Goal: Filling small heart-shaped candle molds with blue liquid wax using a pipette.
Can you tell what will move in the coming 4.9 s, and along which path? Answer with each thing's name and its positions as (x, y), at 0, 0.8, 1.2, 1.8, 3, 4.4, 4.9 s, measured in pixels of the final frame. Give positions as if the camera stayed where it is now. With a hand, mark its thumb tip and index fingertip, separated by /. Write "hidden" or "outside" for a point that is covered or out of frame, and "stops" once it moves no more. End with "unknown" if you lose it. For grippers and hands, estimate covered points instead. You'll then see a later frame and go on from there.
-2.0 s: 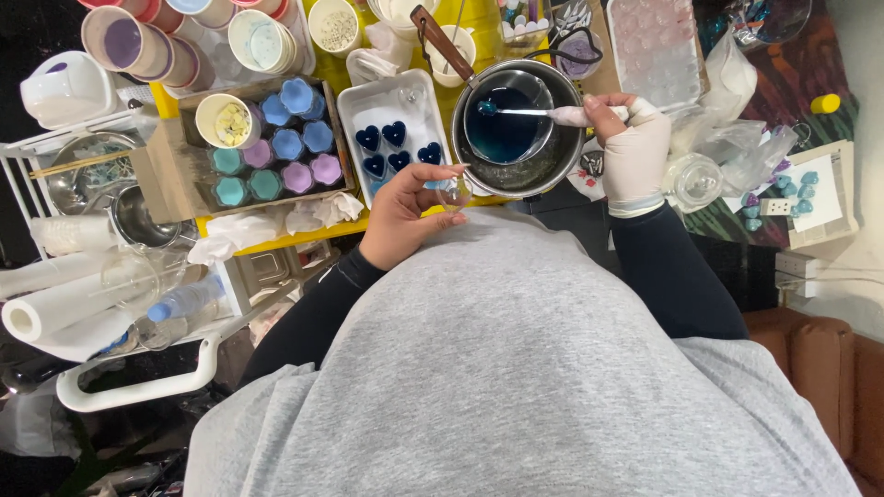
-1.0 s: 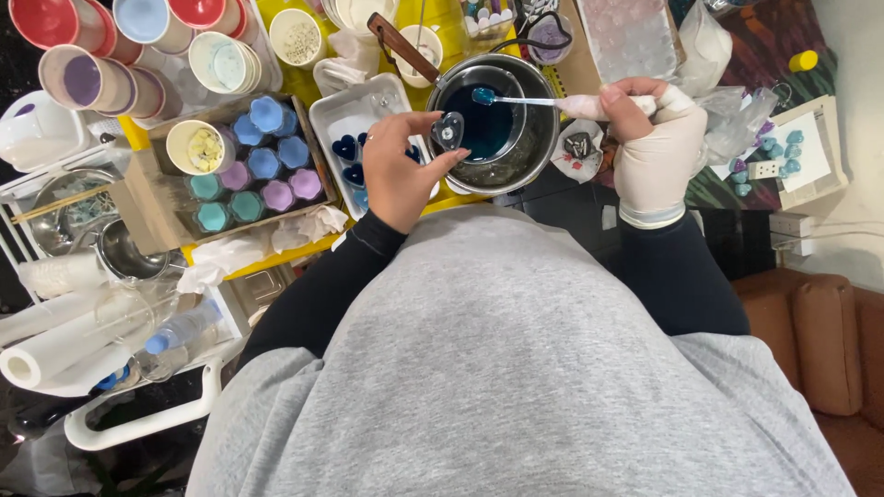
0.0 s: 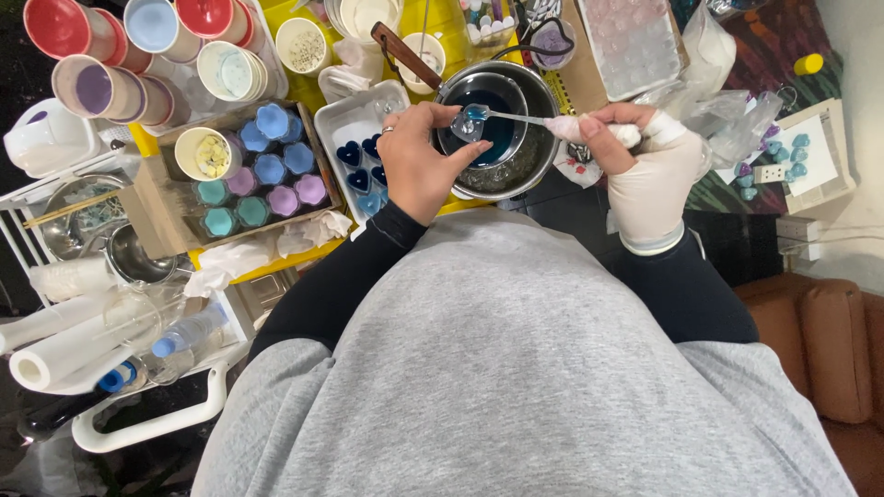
small clear heart-shaped mold: (467, 126) (474, 127) (467, 129) (440, 164) (405, 165) (460, 140) (460, 138)
metal spoon with white wrapped handle: (554, 124) (550, 146) (594, 112) (546, 111) (516, 107) (550, 123) (549, 134)
left hand: (484, 147)/(452, 118) (489, 148)/(457, 120) (478, 149)/(453, 120) (458, 184)/(426, 154) (424, 183)/(391, 151) (475, 163)/(446, 127) (474, 161)/(443, 127)
right hand: (589, 123)/(590, 119) (563, 168)/(578, 165) (625, 126)/(631, 127) (568, 122)/(573, 106) (558, 86)/(549, 90) (605, 103)/(603, 103) (594, 133)/(593, 137)

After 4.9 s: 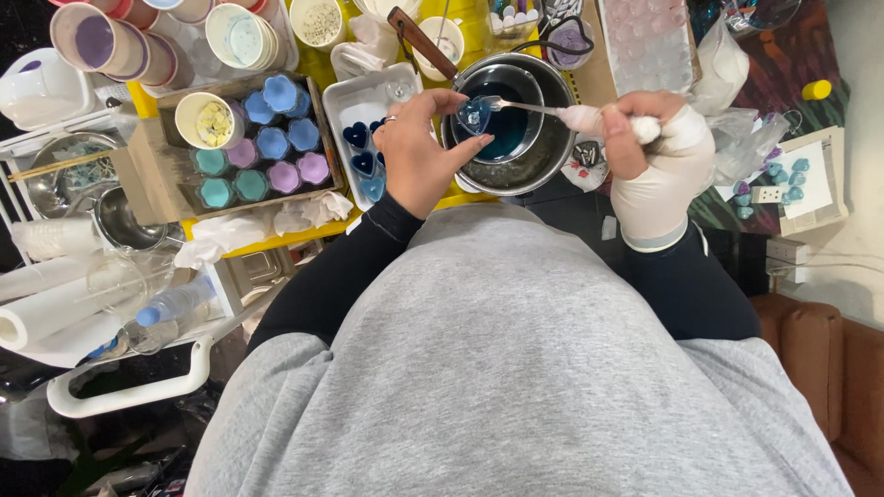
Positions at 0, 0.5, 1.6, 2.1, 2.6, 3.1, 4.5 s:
small clear heart-shaped mold: (474, 116) (473, 116) (469, 118) (469, 118) (461, 118) (409, 128) (487, 116)
metal spoon with white wrapped handle: (569, 116) (542, 140) (557, 132) (559, 128) (588, 114) (552, 95) (604, 95)
left hand: (486, 141)/(458, 103) (484, 143)/(457, 102) (482, 141)/(454, 104) (482, 141)/(452, 106) (474, 144)/(445, 111) (428, 150)/(391, 122) (497, 143)/(471, 109)
right hand: (616, 118)/(613, 122) (567, 159)/(574, 166) (595, 147)/(599, 152) (594, 140)/(602, 150) (625, 120)/(629, 134) (584, 90)/(582, 87) (674, 76)/(670, 77)

